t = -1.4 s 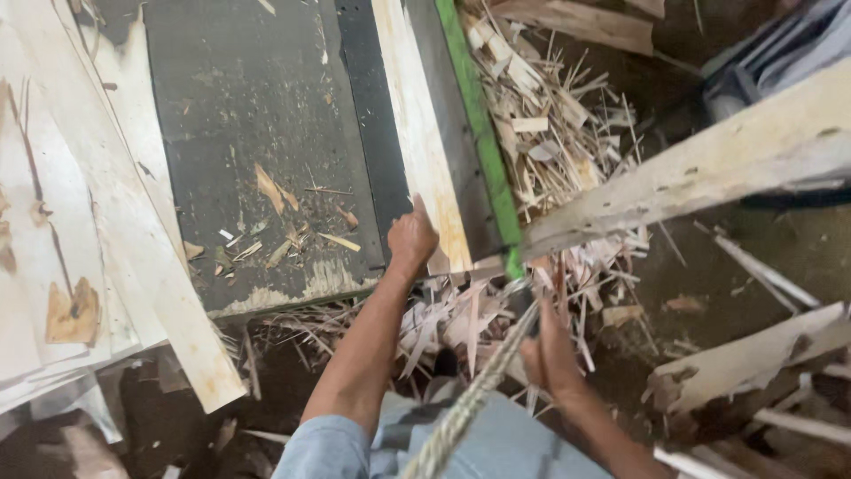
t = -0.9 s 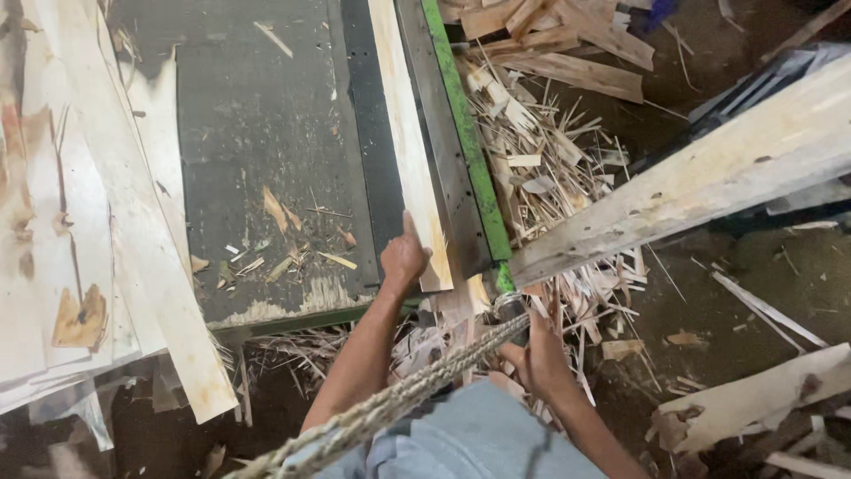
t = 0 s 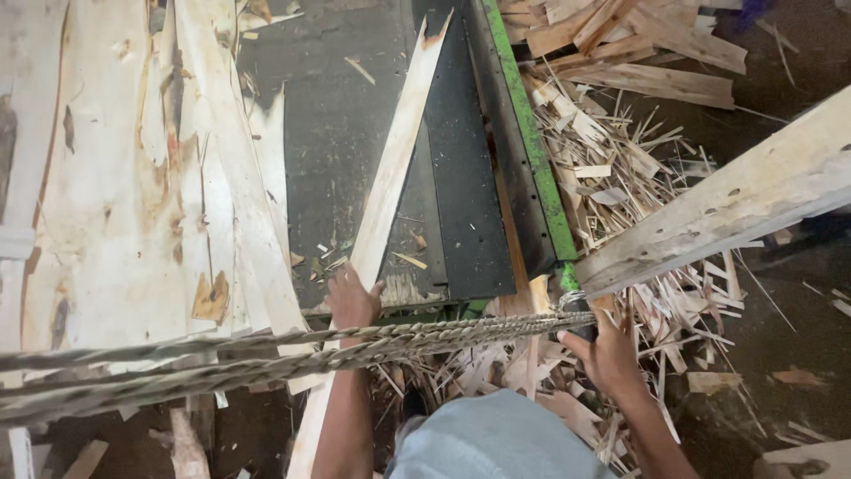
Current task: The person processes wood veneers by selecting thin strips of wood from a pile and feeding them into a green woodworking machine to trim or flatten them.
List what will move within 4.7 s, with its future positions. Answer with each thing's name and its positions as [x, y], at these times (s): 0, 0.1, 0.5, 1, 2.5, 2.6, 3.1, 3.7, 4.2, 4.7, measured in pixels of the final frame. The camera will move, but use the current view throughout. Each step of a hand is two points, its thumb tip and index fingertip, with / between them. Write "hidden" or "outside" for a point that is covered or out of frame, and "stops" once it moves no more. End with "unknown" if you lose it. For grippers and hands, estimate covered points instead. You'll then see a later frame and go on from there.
pale narrow veneer strip: [372, 239] [376, 233] [380, 234] [329, 284] [290, 224] [293, 223] [307, 229] [247, 223] [312, 215] [358, 228]
green cutter blade lever with black handle: [531, 140] [534, 139] [530, 138] [521, 142] [524, 165] [530, 164] [527, 185] [516, 153] [485, 130] [485, 130]
left hand: [382, 287]/[345, 269] [382, 262]/[346, 251] [363, 249]/[356, 243] [305, 279]/[308, 270] [329, 221]/[327, 226] [331, 223]/[329, 228] [345, 229]/[344, 231] [346, 247]/[347, 251] [347, 272]/[347, 270] [270, 281]/[224, 288]
right hand: [563, 336]/[577, 314] [563, 334]/[578, 315] [565, 337]/[579, 315] [565, 336]/[583, 304] [551, 337]/[567, 311] [561, 334]/[578, 305] [546, 348]/[563, 332] [587, 330]/[595, 300] [453, 379]/[456, 366] [448, 377]/[452, 357]

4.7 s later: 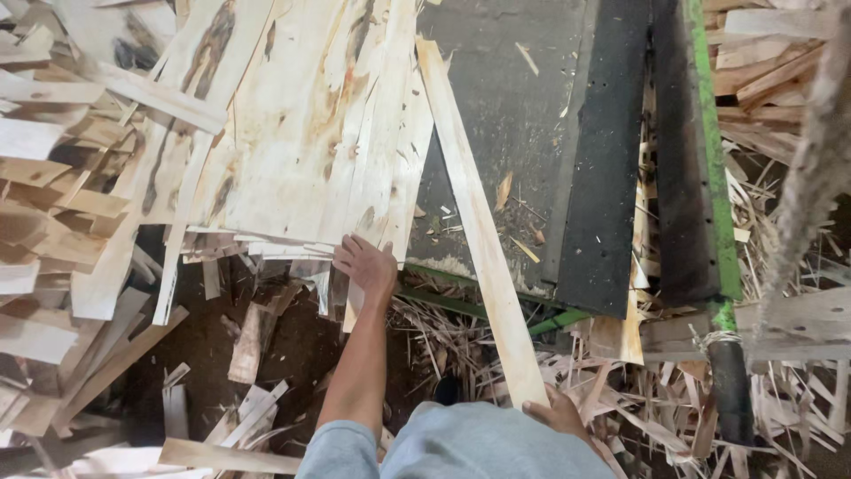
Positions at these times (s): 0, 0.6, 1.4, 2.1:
pale narrow veneer strip: [480, 226] [505, 214] [535, 187] [513, 204]
yellowish veneer strip: [376, 166] [384, 142] [447, 207] [440, 215]
left hand: [391, 243]/[351, 234] [380, 242]/[369, 244] [462, 312]/[467, 312] [455, 295]/[457, 285]
right hand: [522, 401]/[528, 384] [532, 381]/[536, 363] [534, 319]/[536, 301] [517, 329]/[521, 312]

